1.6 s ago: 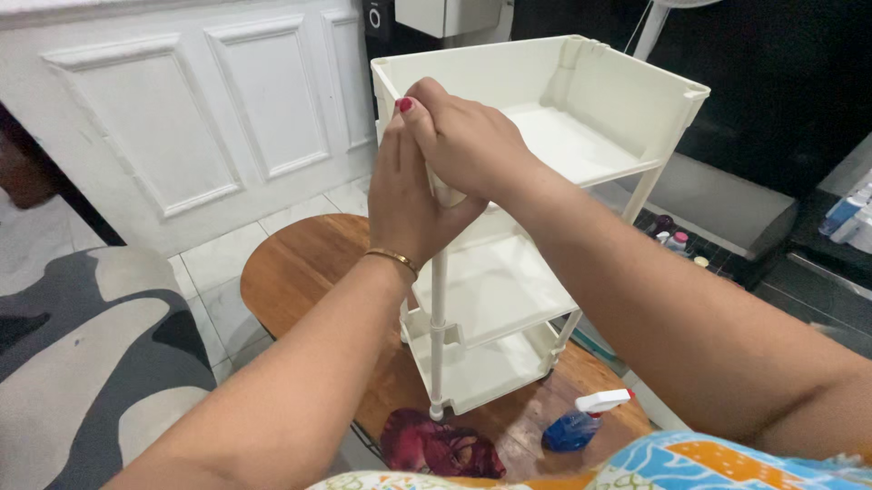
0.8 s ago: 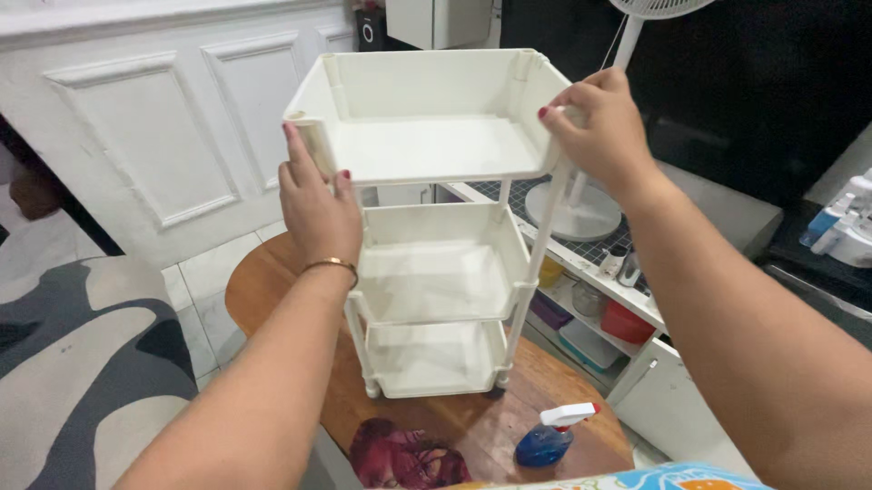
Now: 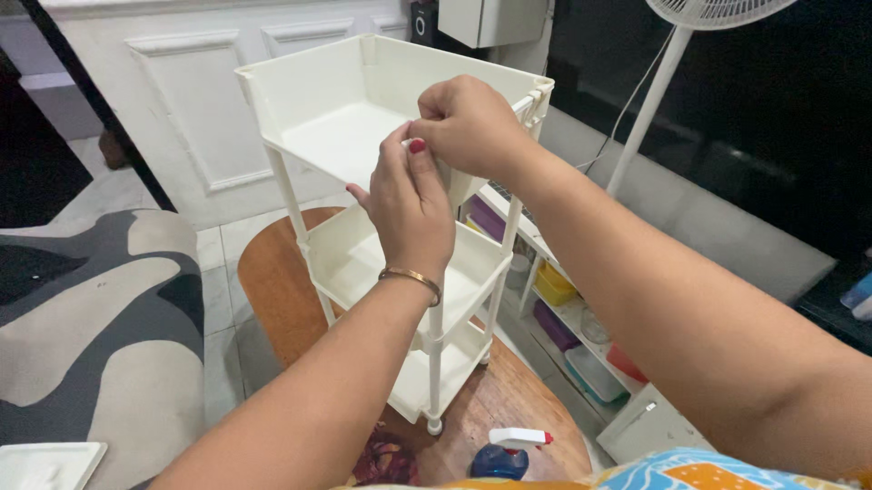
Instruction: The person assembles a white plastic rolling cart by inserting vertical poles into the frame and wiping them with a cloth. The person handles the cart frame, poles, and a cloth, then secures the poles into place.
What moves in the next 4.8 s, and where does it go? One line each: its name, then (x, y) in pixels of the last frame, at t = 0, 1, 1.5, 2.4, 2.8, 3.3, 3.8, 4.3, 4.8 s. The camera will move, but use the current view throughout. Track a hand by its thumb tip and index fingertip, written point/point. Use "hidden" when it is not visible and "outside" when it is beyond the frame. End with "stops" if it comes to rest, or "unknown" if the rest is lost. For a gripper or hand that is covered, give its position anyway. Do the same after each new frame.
white plastic three-tier rolling cart: (402, 238) (431, 238) (452, 251) (436, 240) (395, 233) (407, 231) (401, 229) (392, 233) (422, 252)
left hand: (419, 147)/(414, 128) (346, 103)/(370, 135) (493, 146)/(484, 122) (459, 175)/(425, 124) (316, 166)/(313, 123) (371, 175)/(344, 93) (528, 193)/(506, 122) (499, 197)/(468, 116) (372, 226)/(320, 159)
right hand: (415, 129)/(440, 137) (527, 72)/(532, 81) (486, 81)/(496, 98) (460, 89)/(466, 91) (508, 101)/(536, 71) (484, 120)/(505, 111) (504, 97)/(513, 104) (476, 91)/(487, 112) (363, 174)/(364, 110)

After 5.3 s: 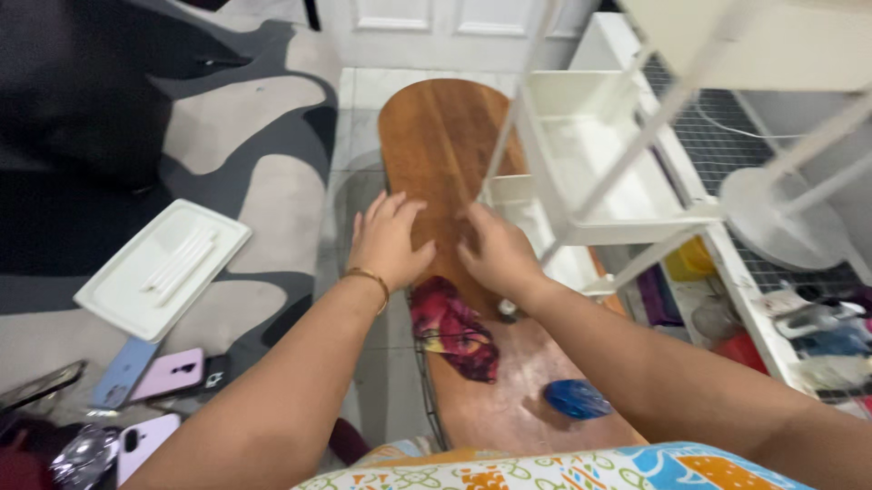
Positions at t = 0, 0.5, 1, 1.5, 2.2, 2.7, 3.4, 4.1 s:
dark red patterned cloth: (452, 329) (452, 329) (452, 329) (450, 320) (447, 309) (208, 144) (216, 9) outside
white plastic pole: hidden hidden (175, 246) (177, 267) (218, 228) (277, 158) (346, 53) (467, 17)
left hand: (429, 249)/(419, 208) (255, 280)/(240, 254) (203, 280)/(189, 261) (184, 296)/(172, 284) (226, 254)/(214, 255) (276, 183)/(277, 190) (322, 57)/(325, 98) (431, 28)/(430, 77)
right hand: (463, 244)/(465, 217) (366, 273)/(369, 264) (393, 270)/(402, 272) (296, 255)/(301, 250) (444, 279)/(453, 278) (299, 149)/(292, 147) (325, 21)/(321, 24) outside

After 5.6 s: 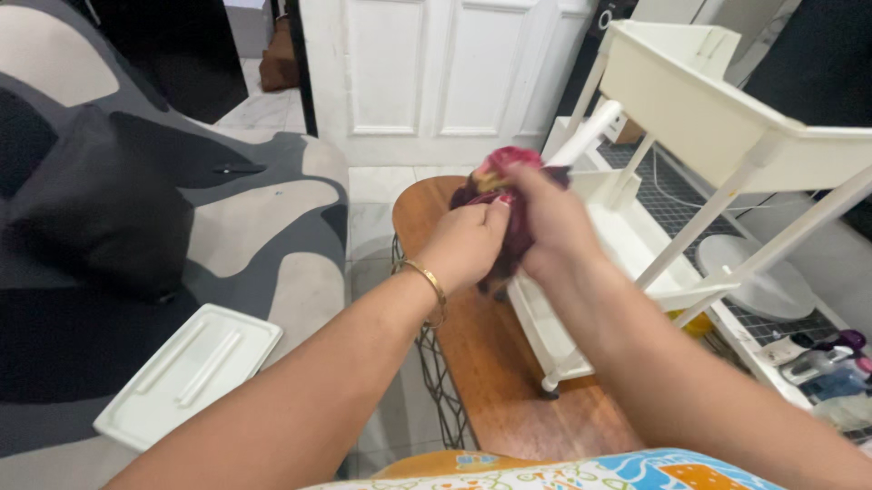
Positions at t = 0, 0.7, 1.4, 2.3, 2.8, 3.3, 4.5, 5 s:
dark red patterned cloth: (501, 211) (584, 212) (542, 164) (592, 197) (624, 128) (636, 156) (595, 219) (579, 217)
white plastic pole: (552, 166) (635, 117) (574, 104) (626, 69) (624, 80) (650, 87) (579, 133) (565, 160)
left hand: (506, 195)/(504, 227) (569, 133)/(557, 165) (586, 88)/(571, 115) (635, 97)/(624, 118) (608, 105)/(608, 113) (621, 112)/(618, 141) (558, 142)/(530, 158) (577, 117)/(560, 159)
right hand: (513, 160)/(503, 162) (604, 136)/(593, 128) (551, 118)/(550, 118) (593, 133)/(596, 121) (677, 82)/(639, 74) (655, 62)/(648, 63) (655, 120)/(668, 116) (578, 180)/(593, 159)

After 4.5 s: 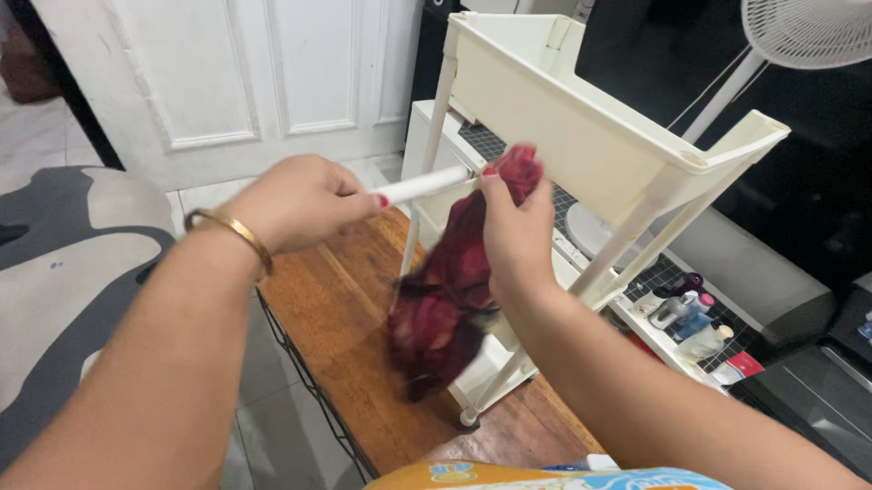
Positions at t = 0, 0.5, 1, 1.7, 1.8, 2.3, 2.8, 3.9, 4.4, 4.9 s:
dark red patterned cloth: (450, 286) (431, 291) (426, 312) (441, 307) (437, 304) (393, 327) (463, 259) (482, 246) (469, 249) (478, 253)
white plastic pole: (409, 189) (400, 229) (420, 259) (428, 237) (431, 232) (397, 145) (451, 208) (483, 192) (516, 145) (526, 151)
left hand: (386, 205)/(362, 224) (398, 181)/(393, 229) (458, 193)/(418, 233) (434, 212)/(403, 212) (432, 206)/(419, 204) (404, 147)/(403, 153) (458, 196)/(467, 207) (458, 222)/(441, 264) (479, 201)/(465, 243) (476, 211)/(457, 254)
right hand: (486, 166)/(498, 156) (421, 246)/(432, 220) (422, 274)/(427, 241) (430, 254)/(446, 226) (423, 250)/(440, 219) (402, 260)/(409, 235) (463, 181)/(476, 169) (521, 122)/(515, 122) (512, 135)/(519, 127) (486, 162)/(506, 147)

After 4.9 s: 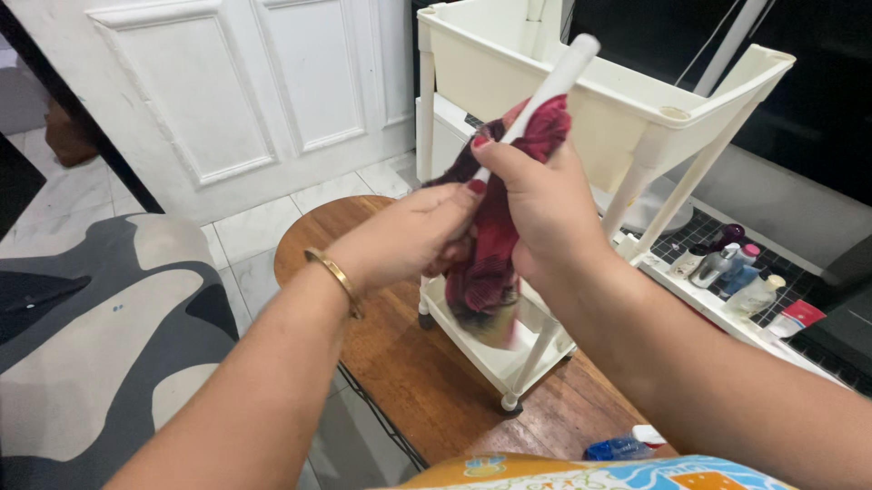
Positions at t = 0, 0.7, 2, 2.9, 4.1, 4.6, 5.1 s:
dark red patterned cloth: (490, 231) (490, 262) (372, 287) (393, 268) (383, 312) (385, 232) (392, 284)
white plastic pole: (525, 122) (431, 191) (368, 156) (369, 146) (373, 103) (398, 216) (407, 216)
left hand: (482, 191)/(470, 236) (415, 200)/(409, 212) (360, 144)/(365, 142) (367, 141)/(373, 139) (387, 152)/(400, 163) (386, 213)/(393, 246) (387, 227)/(383, 256)
right hand: (485, 140)/(505, 122) (470, 211)/(477, 177) (381, 206)/(399, 178) (381, 202)/(401, 182) (383, 239)/(388, 230) (416, 224)/(404, 175) (450, 222)/(439, 192)

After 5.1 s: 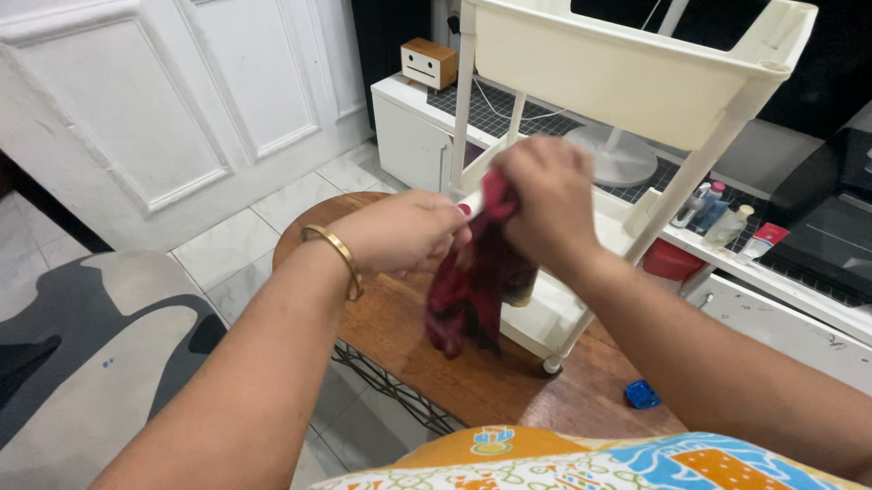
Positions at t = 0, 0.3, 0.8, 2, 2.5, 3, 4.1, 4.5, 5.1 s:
white plastic three-tier rolling cart: (599, 184) (599, 184) (599, 184) (621, 179) (621, 172) (602, 176) (543, 174) stops
dark red patterned cloth: (474, 272) (545, 217) (533, 246) stops
white plastic pole: (473, 203) (468, 181) (706, 123) outside outside outside outside outside outside
left hand: (462, 217)/(460, 247) (438, 207)/(443, 237) (667, 176)/(657, 166) (731, 98)/(697, 75) (722, 107)/(686, 82) (674, 107)/(647, 72) (614, 119)/(597, 90) (616, 124)/(599, 96) (606, 119)/(586, 89)
right hand: (509, 201)/(499, 173) (585, 177)/(571, 169) (676, 144)/(629, 158) outside outside outside outside outside outside

